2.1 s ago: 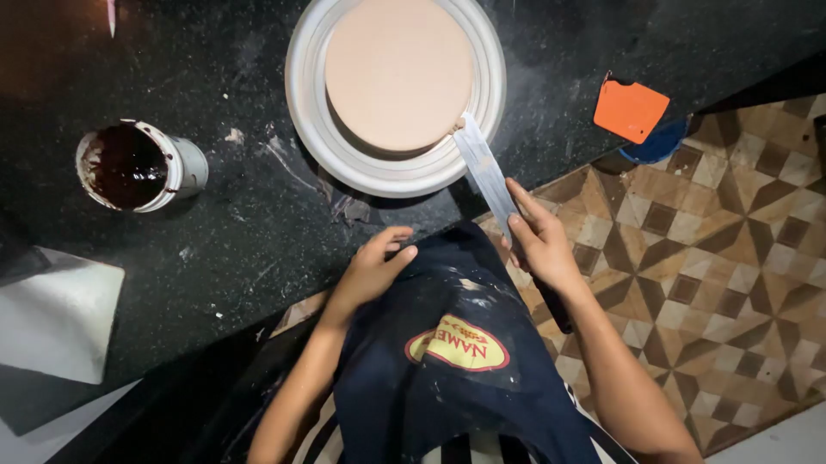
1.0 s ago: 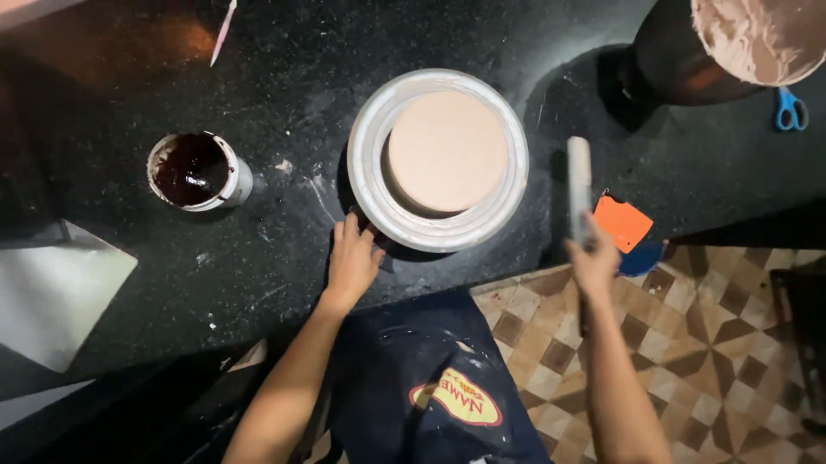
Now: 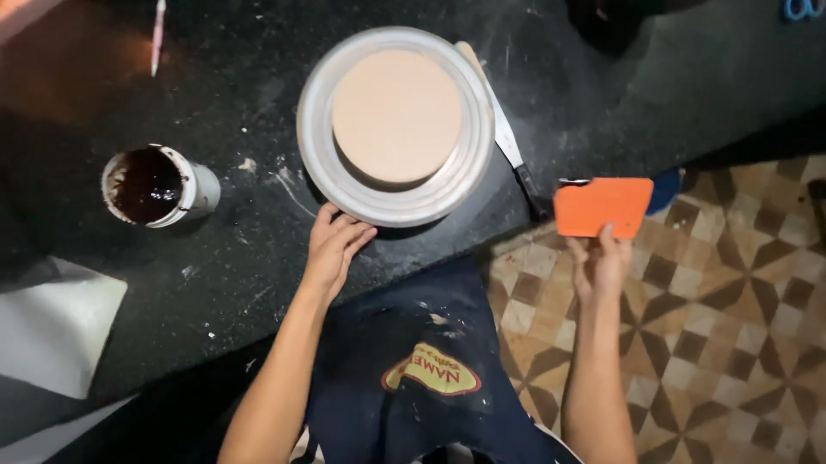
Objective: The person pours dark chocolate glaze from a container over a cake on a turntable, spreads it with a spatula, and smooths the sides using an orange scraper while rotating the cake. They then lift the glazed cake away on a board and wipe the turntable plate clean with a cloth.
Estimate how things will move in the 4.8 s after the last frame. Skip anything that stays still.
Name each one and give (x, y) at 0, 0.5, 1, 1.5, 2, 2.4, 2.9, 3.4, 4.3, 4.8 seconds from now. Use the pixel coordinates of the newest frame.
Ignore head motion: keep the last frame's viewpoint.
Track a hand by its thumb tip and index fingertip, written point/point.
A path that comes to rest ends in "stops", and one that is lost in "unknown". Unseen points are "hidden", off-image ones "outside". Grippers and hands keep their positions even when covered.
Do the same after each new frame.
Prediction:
orange plastic scraper: (603, 208) (536, 230) (291, 276) (436, 344) (500, 160) (483, 170) (480, 186) (478, 193) (475, 196) (599, 158)
round frosted cake: (396, 116) (396, 119) (393, 123) (393, 122) (401, 137) (401, 156) (395, 167) (395, 173) (394, 178) (401, 125)
round silver cake turntable: (395, 128) (392, 133) (387, 137) (392, 136) (397, 148) (396, 164) (390, 174) (388, 179) (385, 183) (401, 134)
small dark stained wiping cloth: (331, 257) (308, 271) (282, 285) (304, 250) stops
left hand: (358, 222)/(348, 197) (366, 236)/(346, 207) (266, 281)/(263, 261) (321, 207)/(310, 185) (313, 190)/(324, 175) (358, 229)/(366, 215) (336, 216)/(337, 199) (339, 208)/(338, 202) (345, 205)/(346, 201) (351, 204)/(358, 198)
right hand: (613, 224)/(616, 209) (562, 248)/(558, 232) (313, 298)/(303, 280) (451, 373)/(441, 355) (498, 190)/(500, 178) (483, 187)/(484, 180) (475, 194)/(481, 188) (473, 199)/(477, 189) (467, 203)/(472, 193) (578, 183)/(584, 174)

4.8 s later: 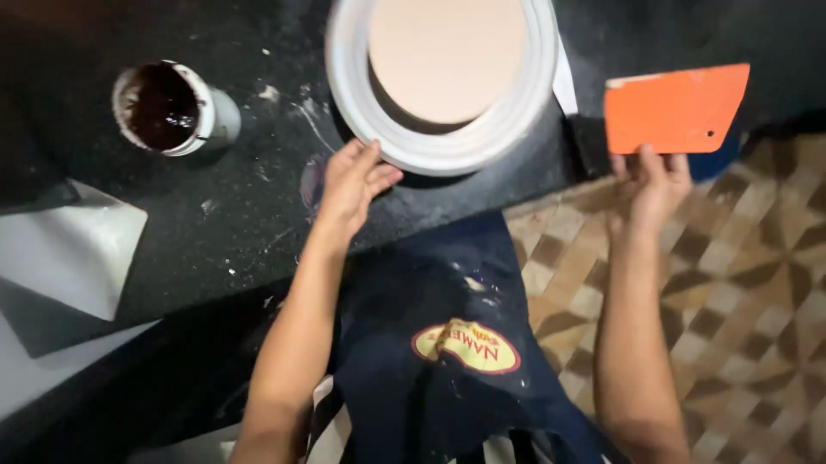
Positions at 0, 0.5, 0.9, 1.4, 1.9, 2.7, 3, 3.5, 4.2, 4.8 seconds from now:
long metal spatula with black handle: (564, 84) (552, 82) (634, 115) (646, 102) (596, 65) (573, 68) (570, 71) (568, 75) (588, 112) (597, 131)
orange plastic scraper: (674, 111) (630, 63) stops
round frosted cake: (445, 52) (443, 55) (442, 50) (442, 50) (442, 50) (442, 50) (442, 50) (442, 50) (422, 62) (429, 63)
round silver cake turntable: (441, 64) (439, 67) (435, 66) (435, 66) (435, 66) (435, 66) (435, 66) (435, 66) (427, 63) (426, 74)
left hand: (378, 144)/(386, 138) (327, 61)/(346, 65) (543, 249)/(545, 251) (559, 276)/(529, 287) (591, 140)/(601, 173) (576, 109)/(581, 157) (573, 112)/(581, 161) (572, 111)/(579, 161) (416, 193)/(420, 186) (393, 200)/(389, 185)
right hand: (644, 139)/(654, 129) (542, 106)/(560, 71) (658, 129)/(609, 124) (678, 62)/(620, 58) (597, 68)/(536, 86) (574, 69)/(522, 84) stops

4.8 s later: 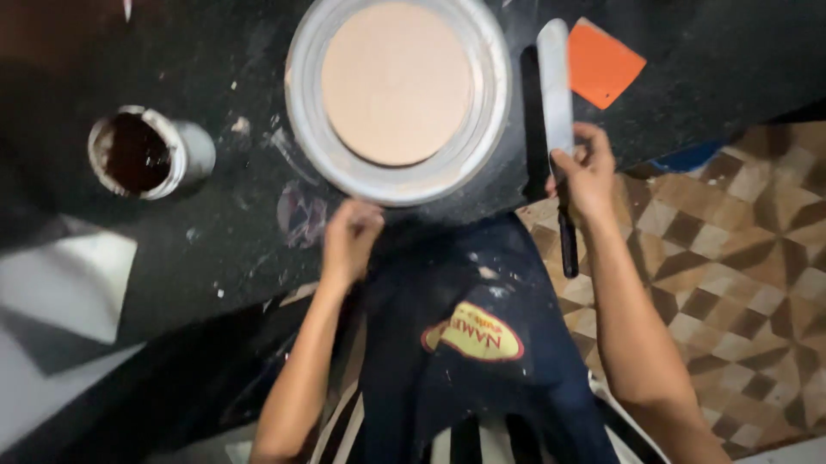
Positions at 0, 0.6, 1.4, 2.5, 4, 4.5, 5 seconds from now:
long metal spatula with black handle: (560, 148) (407, 224) (603, 144) (512, 136) stops
orange plastic scraper: (603, 63) (603, 63) (603, 63) (668, 143) (497, 133) (491, 143) (490, 149)
round frosted cake: (396, 84) (396, 84) (396, 84) (398, 87) (395, 112) (395, 119) (399, 125)
round silver cake turntable: (398, 90) (398, 90) (398, 90) (400, 95) (400, 119) (398, 124) (400, 130)
small dark stained wiping cloth: (302, 215) (308, 253) (317, 219) (301, 211) stops
left hand: (371, 218)/(366, 203) (300, 281)/(291, 267) (307, 226)/(286, 206) (381, 215)/(384, 197) (364, 205)/(356, 190) (362, 200)/(356, 188) (356, 195)/(359, 188)
right hand: (556, 154)/(571, 132) (439, 244)/(428, 220) (596, 172)/(599, 145) (652, 146)/(650, 145) (499, 163)/(509, 139) (491, 172)/(502, 145) (488, 177)/(501, 152)

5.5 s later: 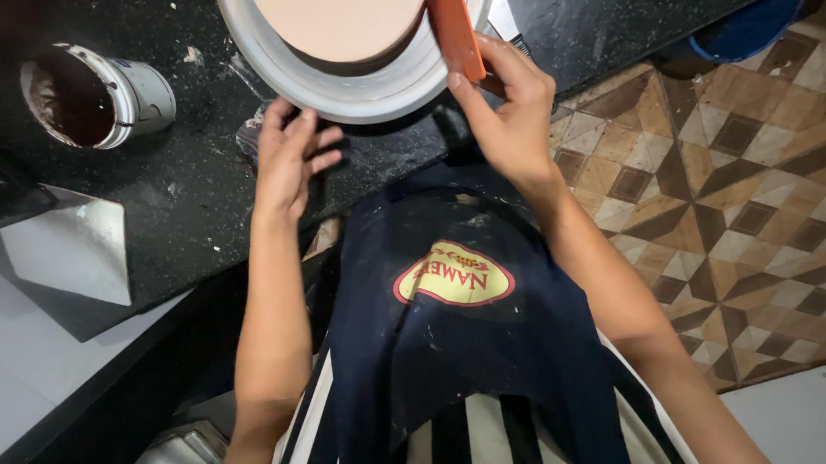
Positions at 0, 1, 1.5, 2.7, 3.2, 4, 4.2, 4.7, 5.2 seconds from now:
long metal spatula with black handle: (501, 15) (501, 15) hidden (581, 120) (165, 179) (479, 279) (473, 233) (233, 235) (266, 213)
orange plastic scraper: (454, 36) (179, 177) (398, 155) outside stops
round frosted cake: (338, 17) outside stops
round silver cake turntable: (351, 28) outside stops
white container of chocolate glaze: (94, 97) (94, 97) (93, 86) (138, 139) (111, 162) (96, 176) (95, 175) (93, 178) (100, 176)
small dark stained wiping cloth: (249, 137) (217, 179) (249, 175) (249, 175) (249, 175) (249, 175) (249, 175) (249, 175) (227, 183)
left hand: (318, 116)/(319, 105) (204, 191)/(177, 184) (88, 129)/(85, 128) (143, 184)/(121, 172) (121, 195)/(93, 196) (100, 214)/(101, 213) (101, 216)/(99, 214) (101, 216)/(98, 216) (207, 207)/(177, 199)
right hand: (454, 75)/(464, 35) (227, 196)/(214, 176) (431, 169)/(434, 150) (569, 173)/(568, 152) (251, 185)/(171, 162) (476, 265)/(514, 283) (486, 242)/(507, 264) (281, 237)/(231, 219) (291, 234)/(272, 188)

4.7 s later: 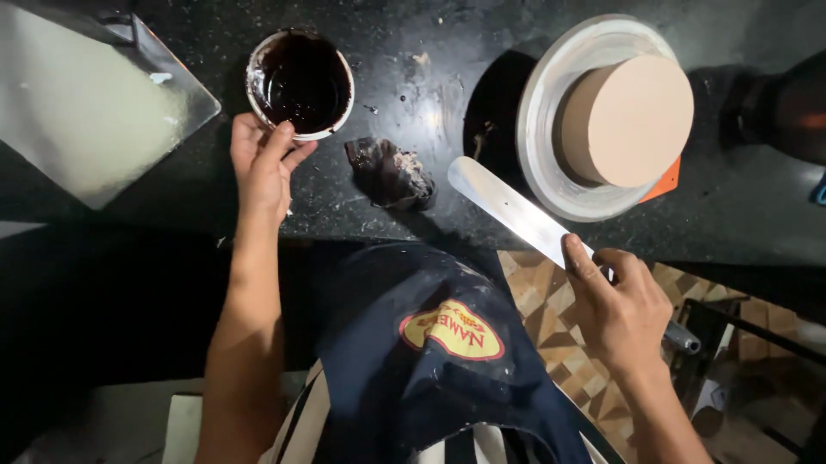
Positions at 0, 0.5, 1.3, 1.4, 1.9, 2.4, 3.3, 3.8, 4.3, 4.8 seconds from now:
long metal spatula with black handle: (568, 251) (532, 238) (476, 239) (489, 249) (534, 207) (512, 98) (550, 122) (604, 162) (642, 200) (681, 199)
white container of chocolate glaze: (301, 85) (303, 87) (303, 87) (303, 87) (303, 87) (381, 102) (402, 133) (426, 134) (463, 167) (483, 179)
small dark stained wiping cloth: (390, 174) (392, 170) (409, 131) (408, 131) (385, 166) stops
left hand: (285, 124)/(273, 119) (404, 187)/(378, 162) (441, 148)/(425, 153) (427, 145)/(412, 147) (281, 140)/(275, 130) (378, 141)/(352, 138) (406, 170)/(384, 162) (431, 183)/(409, 170) (472, 205)/(453, 197) (492, 216)/(474, 210)
right hand: (575, 268)/(568, 239) (521, 261)/(532, 221) (467, 242)/(471, 221) (482, 266)/(487, 245) (538, 230)/(532, 201) (463, 106)/(432, 71) (483, 150)/(460, 137) (535, 158)/(501, 132) (574, 191)/(554, 166) (590, 203)/(578, 197)

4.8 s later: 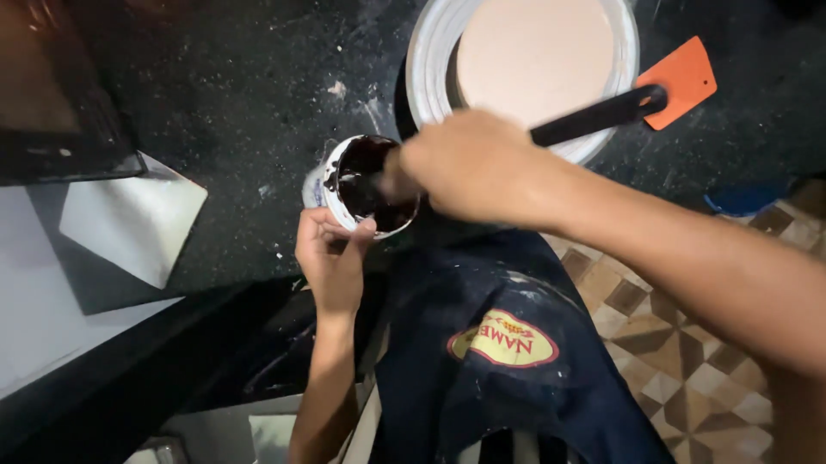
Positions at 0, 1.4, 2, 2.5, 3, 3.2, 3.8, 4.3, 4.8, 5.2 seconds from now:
long metal spatula with black handle: (484, 151) (726, 110) (736, 123) (692, 132) (663, 149) (638, 154) (638, 155) (635, 164) (624, 171) (619, 172)
round frosted cake: (534, 54) (534, 54) (534, 54) (534, 54) (534, 54) (534, 54) (514, 98) (509, 114) (506, 117) (502, 117)
round silver cake turntable: (521, 68) (521, 68) (521, 68) (521, 68) (521, 68) (521, 68) (510, 109) (499, 122) stops
white container of chocolate glaze: (363, 187) (532, 39) (538, 42) (520, 44) (345, 49) (297, 51) (281, 89) stops
left hand: (367, 221)/(343, 221) (522, 67)/(509, 34) (530, 61)/(506, 41) (529, 56)/(508, 32) unknown
right hand: (435, 182)/(433, 177) (693, 102)/(698, 55) (720, 136)/(708, 98) (676, 156)/(666, 119) (666, 175)/(652, 146) (647, 185)/(640, 146) (641, 188)/(634, 157) (633, 193)/(625, 161) (620, 201)/(615, 170) (615, 202)/(611, 173)

